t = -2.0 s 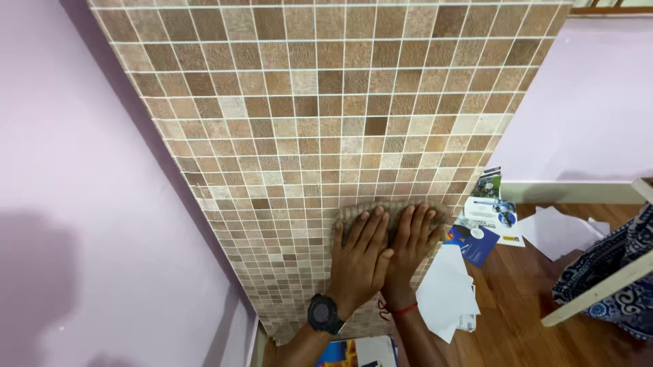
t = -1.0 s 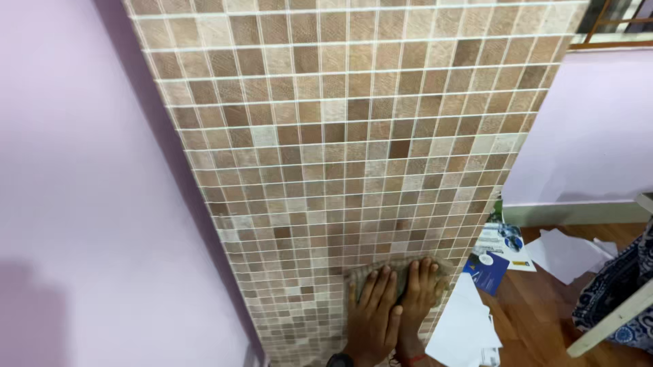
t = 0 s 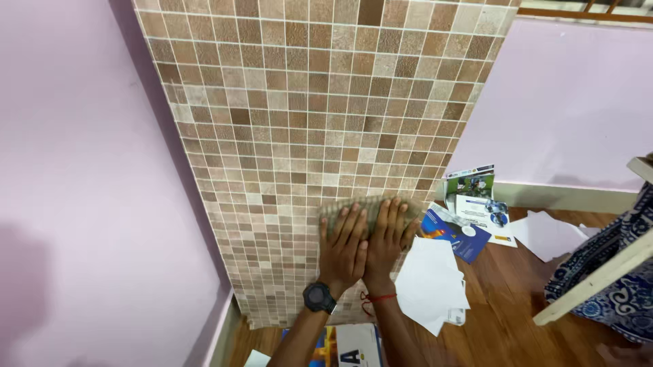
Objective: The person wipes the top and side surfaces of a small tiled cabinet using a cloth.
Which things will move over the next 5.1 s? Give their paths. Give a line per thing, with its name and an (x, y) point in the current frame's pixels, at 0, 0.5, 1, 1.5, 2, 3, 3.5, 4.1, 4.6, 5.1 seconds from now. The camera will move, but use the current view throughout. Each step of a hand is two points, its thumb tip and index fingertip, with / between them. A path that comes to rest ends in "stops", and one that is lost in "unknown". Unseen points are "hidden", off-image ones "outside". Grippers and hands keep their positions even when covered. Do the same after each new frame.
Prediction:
grey-brown cleaning cloth: (370, 219) (382, 193) (363, 280) (338, 206) (324, 263) (246, 286) (281, 234) (227, 255) (239, 299) (262, 312)
left hand: (364, 241)/(364, 213) (379, 213)/(372, 180) (364, 296)/(360, 271) (341, 219)/(322, 188) (325, 276)/(309, 251) (238, 304)/(214, 290) (286, 248)/(259, 222) (216, 272)/(190, 256) (233, 319)/(218, 308) (248, 332)/(245, 316)
right hand: (371, 225)/(390, 201) (376, 204)/(403, 179) (359, 290)/(373, 270) (334, 214)/(353, 187) (321, 273)/(333, 249) (240, 302)/(221, 284) (285, 247)/(291, 216) (220, 272)/(203, 250) (237, 319)/(218, 306) (261, 332)/(247, 321)

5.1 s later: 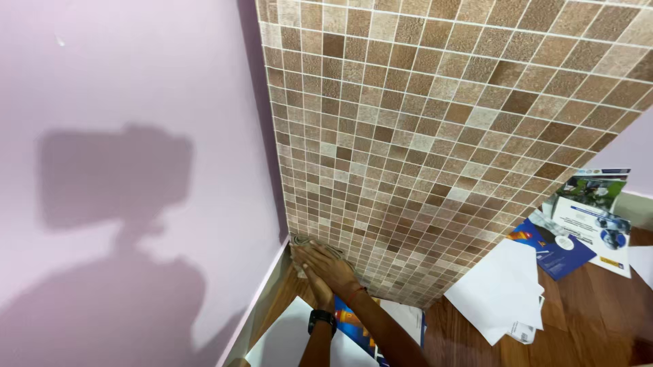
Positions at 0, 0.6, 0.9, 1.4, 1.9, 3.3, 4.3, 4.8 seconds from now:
grey-brown cleaning cloth: (318, 253) (362, 270) (397, 269) (462, 196) (464, 226) (418, 282) (418, 267) (419, 220)
left hand: (304, 266)/(302, 251) (350, 280)/(339, 265) (385, 281)/(369, 262) (474, 220)/(464, 178) (468, 250)/(469, 217) (422, 300)/(419, 273) (419, 284)/(410, 256) (411, 239)/(391, 211)
right hand: (313, 270)/(304, 256) (356, 287)/(346, 272) (385, 285)/(375, 264) (459, 200)/(494, 178) (422, 249)/(447, 233) (414, 289)/(439, 276) (408, 274)/(430, 257) (386, 220)/(400, 196)

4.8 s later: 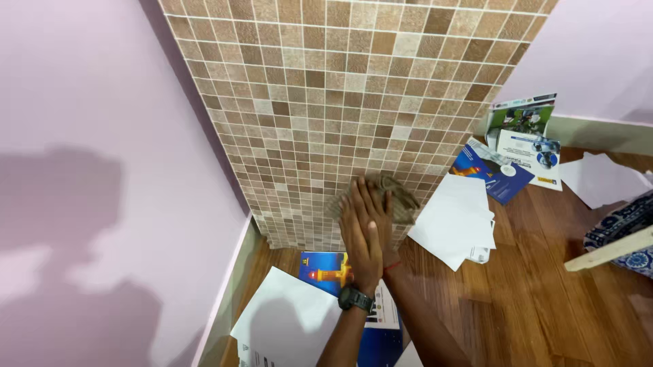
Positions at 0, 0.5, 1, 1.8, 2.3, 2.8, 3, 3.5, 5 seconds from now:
grey-brown cleaning cloth: (377, 202) (421, 159) (356, 230) (395, 136) (370, 223) (300, 219) (259, 177) (416, 121) (285, 188)
left hand: (373, 223)/(350, 200) (421, 185)/(411, 143) (353, 248)/(342, 224) (409, 171)/(389, 118) (375, 242)/(357, 216) (291, 234)/(269, 213) (255, 194)/(224, 175) (445, 159)/(430, 101) (296, 202)/(261, 182)
right hand: (348, 208)/(356, 182) (381, 171)/(411, 140) (341, 239)/(349, 216) (359, 161)/(367, 122) (366, 225)/(377, 205) (296, 234)/(274, 213) (261, 197)/(237, 168) (367, 164)/(378, 131) (287, 210)/(276, 183)

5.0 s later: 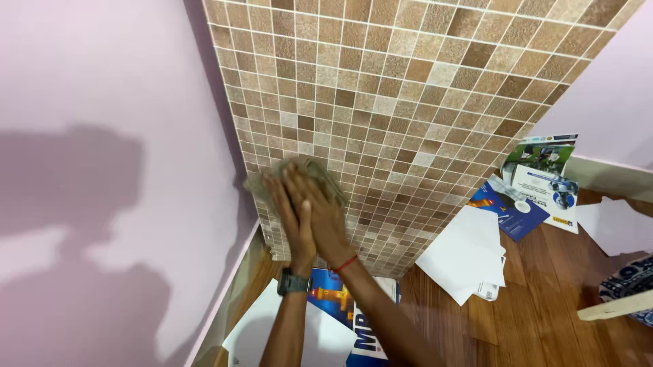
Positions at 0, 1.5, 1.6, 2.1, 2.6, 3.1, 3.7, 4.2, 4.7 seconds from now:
grey-brown cleaning cloth: (298, 183) (419, 181) (407, 207) (433, 160) (381, 223) (366, 154) (339, 227) (397, 174) (398, 244)
left hand: (307, 199)/(276, 174) (430, 209)/(423, 169) (417, 229)/(411, 195) (446, 190)/(439, 143) (388, 239)/(377, 208) (371, 175)/(356, 136) (345, 242)/(322, 215) (415, 202)/(391, 156) (406, 262)/(388, 226)
right hand: (297, 207)/(290, 178) (395, 181)/(441, 163) (388, 203)/(427, 188) (409, 176)/(447, 153) (373, 229)/(397, 211) (350, 164)/(373, 137) (326, 239)/(330, 213) (374, 183)/(395, 155) (397, 254)/(419, 237)

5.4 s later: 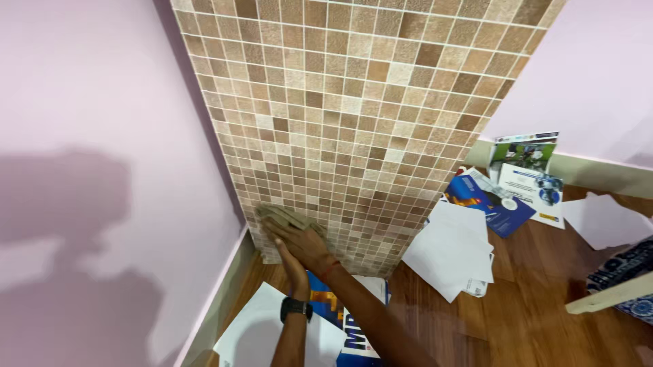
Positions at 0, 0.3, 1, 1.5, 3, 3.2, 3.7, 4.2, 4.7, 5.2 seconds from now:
grey-brown cleaning cloth: (289, 224) (293, 203) (394, 252) (395, 258) (352, 212) (316, 218) (329, 264) (392, 280) (356, 269) (289, 244)
left hand: (285, 236)/(258, 230) (286, 218)/(264, 201) (399, 273)/(396, 242) (401, 278)/(390, 246) (352, 237)/(332, 208) (310, 247)/(298, 227) (325, 278)/(330, 268) (385, 289)/(374, 281) (351, 282)/(349, 274) (275, 258)/(290, 244)
right hand: (284, 243)/(265, 226) (293, 225)/(276, 205) (361, 258)/(377, 238) (364, 269)/(378, 247) (334, 235)/(333, 207) (310, 239)/(290, 219) (333, 281)/(328, 268) (397, 291)/(390, 278) (358, 285)/(349, 271) (290, 264)/(283, 256)

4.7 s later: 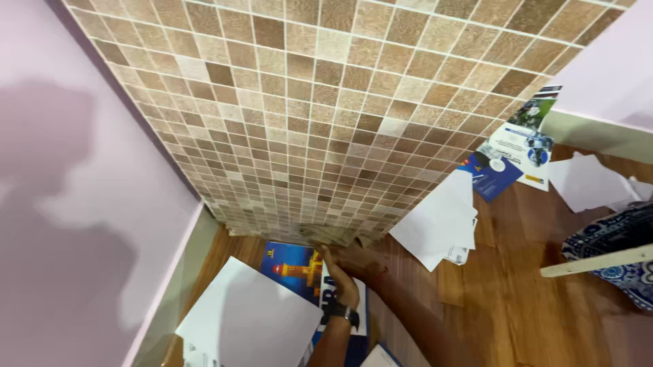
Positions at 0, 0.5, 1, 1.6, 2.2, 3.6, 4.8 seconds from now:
grey-brown cleaning cloth: (331, 236) (257, 208) (318, 199) (364, 192) (379, 167) hidden hidden
left hand: (325, 250)/(323, 241) (240, 223)/(257, 208) (309, 216)/(284, 192) (359, 207)/(352, 177) (373, 185)/(368, 149) unknown
right hand: (333, 253)/(323, 239) (258, 231)/(249, 221) (317, 217)/(307, 193) (358, 197)/(381, 179) (370, 181)/(394, 159) unknown

